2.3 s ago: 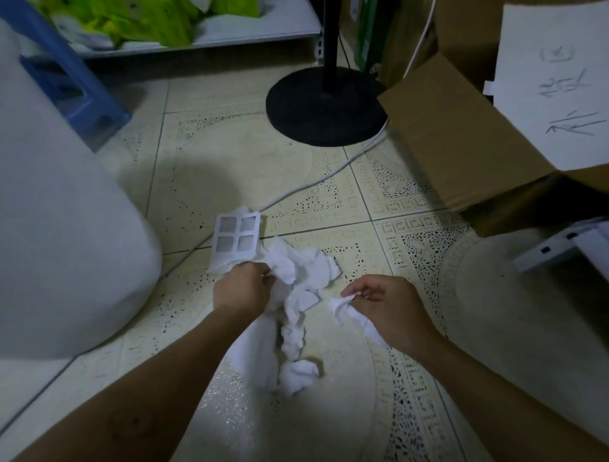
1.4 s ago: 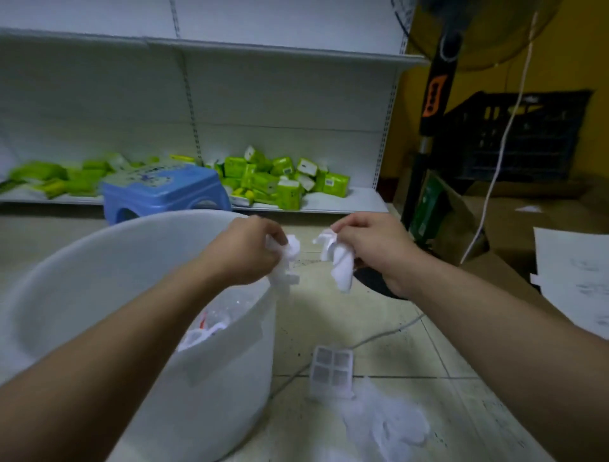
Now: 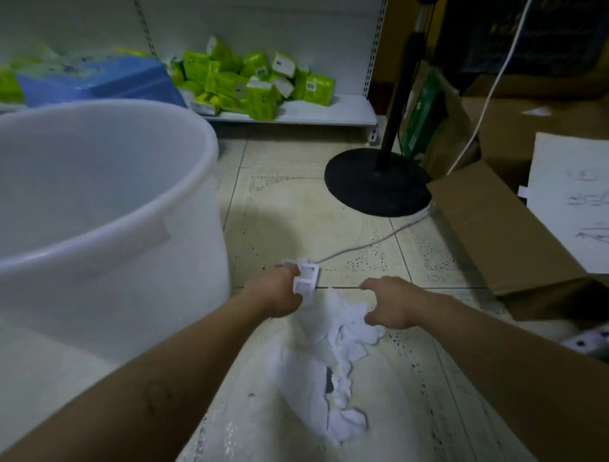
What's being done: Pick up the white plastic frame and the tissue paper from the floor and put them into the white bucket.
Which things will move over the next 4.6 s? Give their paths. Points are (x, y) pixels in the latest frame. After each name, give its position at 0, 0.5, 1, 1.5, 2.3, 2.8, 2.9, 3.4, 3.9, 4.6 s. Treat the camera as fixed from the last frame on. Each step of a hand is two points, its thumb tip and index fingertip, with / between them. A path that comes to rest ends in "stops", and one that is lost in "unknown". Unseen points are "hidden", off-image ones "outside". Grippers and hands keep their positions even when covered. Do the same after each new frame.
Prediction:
white plastic frame: (304, 279) (304, 279) (293, 293) (297, 285) (280, 259) (265, 242) (266, 223) (30, 32) (37, 235) hidden
crumpled white tissue: (360, 324) (360, 324) (345, 321) (336, 331) (308, 275) (304, 268) (316, 228) (191, 109) hidden hidden
left hand: (301, 294)/(298, 275) (306, 312)/(305, 303) (295, 310)/(303, 303) (277, 303)/(285, 299) (266, 270)/(285, 252) (246, 252)/(274, 226) (247, 235)/(273, 208) outside/(32, 37) (101, 166)/(107, 121) (314, 375)/(311, 336)
right hand: (362, 316)/(360, 280) (327, 341)/(332, 320) (341, 323)/(337, 312) (343, 336)/(333, 339) (278, 291)/(311, 266) (299, 276)/(306, 293) (302, 226)/(306, 249) (171, 74)/(160, 72) (171, 165)/(169, 117) (351, 387)/(353, 338)

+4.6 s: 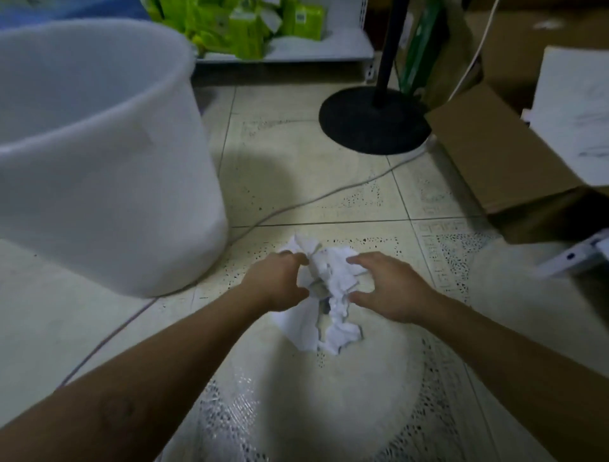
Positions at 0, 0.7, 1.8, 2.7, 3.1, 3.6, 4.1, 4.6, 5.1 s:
white tissue sheet: (299, 322) (306, 312) (238, 87) hidden hidden hidden hidden hidden hidden
small white tissue wad: (341, 334) (341, 327) (346, 81) hidden hidden hidden hidden hidden hidden
crumpled white tissue: (301, 252) (301, 252) (301, 252) (301, 252) (301, 252) (301, 252) (302, 267) (290, 259) (288, 223)
crumpled white tissue: (343, 261) (343, 261) (343, 261) (343, 261) (343, 261) (343, 261) (343, 259) (348, 259) (357, 225)
left hand: (310, 289)/(307, 258) (297, 311)/(301, 306) (224, 65)/(261, 85) (23, 59)/(17, 9) (234, 124)/(243, 43) (300, 275)/(297, 240) (294, 286)/(292, 265) (276, 255)/(279, 255) (274, 210)/(283, 218)
right hand: (344, 295)/(346, 256) (344, 329)/(334, 321) (340, 88)/(350, 94) (99, 91)/outside (280, 140)/(268, 26) (357, 289)/(357, 238) (353, 267)/(348, 248) (354, 256)/(351, 261) (358, 216)/(361, 228)

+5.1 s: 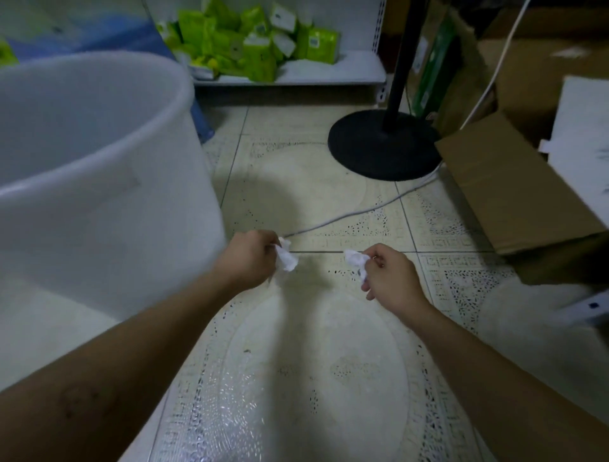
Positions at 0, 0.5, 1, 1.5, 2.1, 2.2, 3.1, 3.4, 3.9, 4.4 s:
crumpled white tissue: (285, 257) (276, 165) (110, 90) hidden hidden hidden hidden hidden hidden hidden
crumpled white tissue: (357, 262) (345, 175) (129, 83) hidden hidden hidden hidden hidden hidden hidden
white plastic frame: (292, 299) (292, 299) (292, 299) (292, 299) (292, 299) (292, 299) (282, 311) (287, 311) (293, 210) (178, 39)
small white tissue piece: (316, 322) (316, 322) (316, 322) (316, 322) (316, 322) (316, 322) (286, 304) (299, 285) (305, 159) outside
left hand: (271, 244)/(279, 252) (241, 152)/(261, 154) (48, 79)/(56, 48) (83, 113)/(82, 74) (267, 270)/(269, 246) (268, 290)/(268, 269) (277, 329)/(275, 310) (268, 310)/(268, 317) (280, 204)/(282, 213) (138, 26)/(142, 27)
right hand: (357, 255)/(360, 267) (359, 171)/(340, 160) (123, 78)/(114, 65) (111, 98)/(122, 46) (311, 268)/(313, 224) (314, 287)/(311, 250) (298, 306)/(301, 311) (313, 289)/(314, 290) (319, 180)/(325, 180) (232, 61)/(235, 46)

